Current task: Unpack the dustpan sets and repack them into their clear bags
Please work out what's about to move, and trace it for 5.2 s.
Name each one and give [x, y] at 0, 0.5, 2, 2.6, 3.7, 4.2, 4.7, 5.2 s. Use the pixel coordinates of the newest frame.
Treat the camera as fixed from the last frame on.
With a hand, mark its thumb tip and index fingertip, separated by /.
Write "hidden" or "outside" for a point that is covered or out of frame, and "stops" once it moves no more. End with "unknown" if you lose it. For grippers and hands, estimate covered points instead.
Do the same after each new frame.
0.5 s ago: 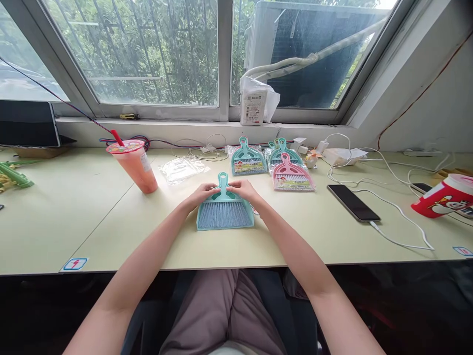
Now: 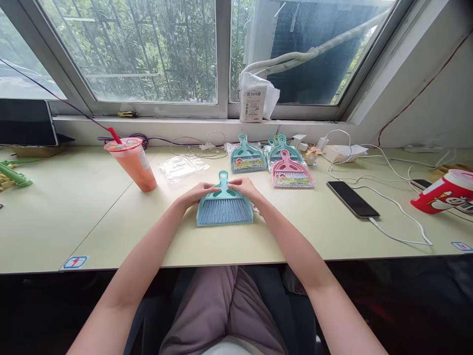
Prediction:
teal dustpan: [225, 206] [216, 183] [213, 183] [218, 179] stops
teal hand brush: [224, 203] [216, 184] [214, 184] [218, 182] stops
colorful paper label: [256, 209] [254, 197] [238, 208] [224, 217] [227, 219] [230, 216] [226, 216] [221, 216]
left hand: [221, 192]/[222, 192] [208, 183]/[206, 174] [209, 185]/[205, 174] [213, 183]/[207, 169] [215, 183]/[209, 170] stops
right hand: [227, 184]/[227, 185] [242, 191]/[241, 182] [237, 191]/[235, 187] [223, 198]/[219, 187] [226, 198]/[225, 197] [228, 197]/[222, 189] [226, 195]/[221, 189] [223, 196]/[218, 193]

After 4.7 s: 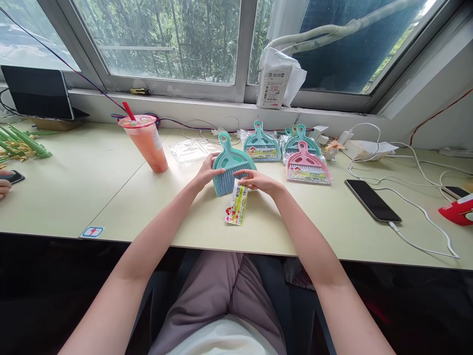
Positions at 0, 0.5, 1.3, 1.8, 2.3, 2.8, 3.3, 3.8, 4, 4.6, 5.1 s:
colorful paper label: [237, 204] [232, 203] [250, 214] [248, 209] [252, 201] [255, 199] [252, 199] [257, 202] [259, 203] [267, 204] [249, 206]
left hand: [228, 171]/[223, 155] [228, 170]/[223, 155] [228, 171]/[223, 156] [227, 172]/[221, 155] [224, 176]/[213, 154] [232, 167]/[224, 148] stops
right hand: [238, 183]/[232, 177] [235, 183]/[229, 180] [243, 195]/[241, 195] [244, 189]/[241, 188] [250, 181]/[249, 182] [237, 169]/[239, 172] [238, 170]/[238, 172] [237, 177]/[237, 178] [238, 179]/[237, 181] [239, 189]/[241, 190] [231, 178]/[231, 179]

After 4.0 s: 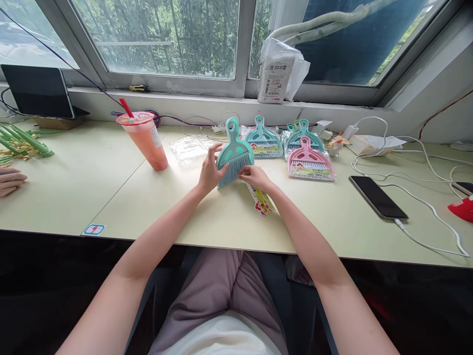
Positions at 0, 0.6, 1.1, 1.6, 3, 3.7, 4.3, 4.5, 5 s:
teal dustpan: [235, 156] [234, 156] [235, 155] [234, 156] [235, 157] [225, 152] [241, 170] [241, 171] [237, 167]
teal hand brush: [236, 159] [235, 159] [235, 158] [235, 159] [236, 160] [227, 153] [241, 167] stops
colorful paper label: [260, 200] [269, 201] [250, 204] [260, 204] [265, 201] [259, 196] [244, 181] [243, 181] [256, 185]
left hand: [229, 164]/[223, 145] [228, 163]/[222, 144] [228, 163]/[222, 146] [228, 163]/[222, 146] [230, 164]/[222, 146] [220, 156]/[213, 148] [237, 172]/[230, 161] [240, 174]/[231, 157] [233, 174]/[227, 155]
right hand: [238, 176]/[238, 178] [240, 186]/[241, 187] [232, 175]/[232, 176] [235, 184]/[234, 184] [240, 180]/[240, 181] [241, 166]/[242, 176] [267, 147]/[255, 159] [265, 151]/[255, 160] [257, 158]/[261, 165]

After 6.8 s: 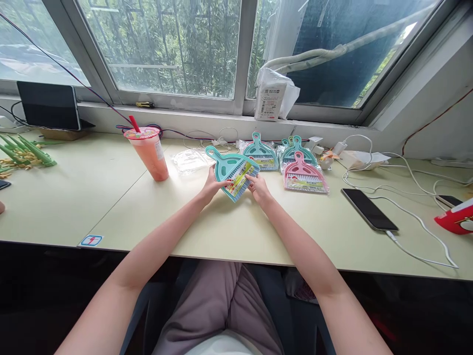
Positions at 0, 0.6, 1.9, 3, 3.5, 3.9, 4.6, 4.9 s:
teal hand brush: [234, 171] [234, 172] [234, 181] [233, 173] [233, 167] [238, 164] stops
clear plastic bag: [191, 161] [191, 161] [193, 165] [216, 155] [220, 154] [225, 158] [228, 159] [232, 162]
left hand: [233, 182]/[222, 163] [232, 182]/[220, 162] [206, 174]/[205, 176] [210, 163]/[201, 154] [218, 165]/[224, 167] [227, 170]/[235, 172] [233, 178]/[233, 171] [234, 182]/[232, 173]
right hand: [245, 176]/[249, 172] [241, 179]/[244, 174] [243, 183]/[247, 176] [240, 178]/[246, 173] [240, 176]/[245, 173] [244, 173]/[249, 170] [243, 174]/[248, 171] [254, 169]/[251, 170]

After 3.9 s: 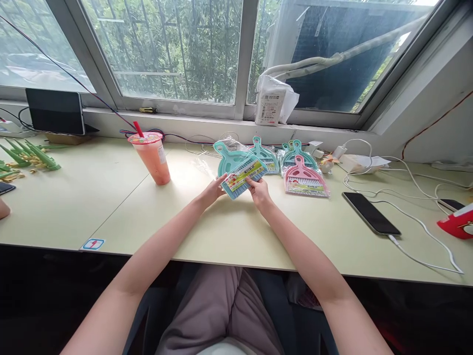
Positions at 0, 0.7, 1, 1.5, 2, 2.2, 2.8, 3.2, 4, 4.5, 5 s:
teal dustpan: [239, 170] [238, 171] [239, 172] [238, 170] [242, 165] [239, 168] [238, 169] [240, 169] [240, 168] [228, 168] [233, 176]
teal hand brush: [239, 169] [238, 170] [239, 171] [238, 169] [242, 164] [239, 167] [238, 168] [240, 168] [240, 167] [228, 167] [233, 175]
colorful paper label: [244, 178] [242, 179] [243, 182] [243, 178] [247, 173] [244, 176] [244, 177] [245, 177] [244, 177] [231, 173] [235, 181]
clear plastic bag: [227, 163] [230, 163] [234, 166] [235, 165] [239, 163] [238, 166] [238, 168] [240, 168] [240, 168] [230, 169] [236, 176]
left hand: [229, 174]/[237, 176] [235, 182]/[234, 175] [236, 186]/[233, 177] [235, 184]/[232, 175] [237, 183]/[244, 180] [233, 178]/[238, 175] [235, 182]/[236, 178] [237, 179]/[241, 178] [237, 186]/[238, 180] [220, 179]/[222, 174] [227, 187]/[230, 183]
right hand: [245, 177]/[250, 175] [244, 178]/[249, 175] [255, 173]/[252, 174] [247, 173]/[248, 173] [248, 174]/[252, 170] [246, 175]/[251, 170] [246, 176]/[249, 169] [248, 177]/[251, 171] [247, 179]/[250, 174] [265, 172]/[259, 165] [253, 175]/[253, 176]

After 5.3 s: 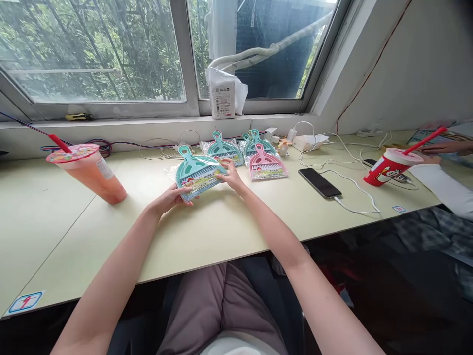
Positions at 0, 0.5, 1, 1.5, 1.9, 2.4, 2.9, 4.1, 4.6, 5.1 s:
teal dustpan: [198, 174] [202, 172] [207, 167] [228, 154] [224, 151] [225, 153] [225, 156] [223, 167] stops
teal hand brush: [198, 173] [202, 171] [207, 167] [228, 154] [224, 151] [226, 153] [225, 156] [222, 166] stops
colorful paper label: [202, 181] [204, 179] [210, 177] [229, 167] [226, 161] [226, 165] [227, 168] [228, 177] [228, 177] hidden
clear plastic bag: [199, 175] [203, 173] [208, 169] [228, 155] [225, 152] [226, 155] [226, 157] [223, 169] stops
bagged pink dustpan set: [266, 166] [266, 166] [266, 166] [266, 166] [266, 166] [266, 166] [266, 166] [268, 166] [274, 160] [204, 175]
left hand: [193, 190]/[196, 184] [197, 185]/[190, 181] [199, 186]/[192, 179] [216, 169]/[215, 166] [215, 164]/[208, 160] [217, 165]/[215, 153] [221, 165]/[221, 155] [177, 175]/[171, 169] [184, 178]/[178, 171] [179, 170]/[193, 172]
right hand: [214, 175]/[217, 167] [217, 175]/[219, 168] [224, 171]/[226, 169] [252, 166]/[248, 157] [240, 171]/[233, 165] [233, 175]/[227, 171] [231, 176]/[224, 172] [280, 162]/[281, 160] [287, 151]/[289, 150] [221, 166]/[223, 166]

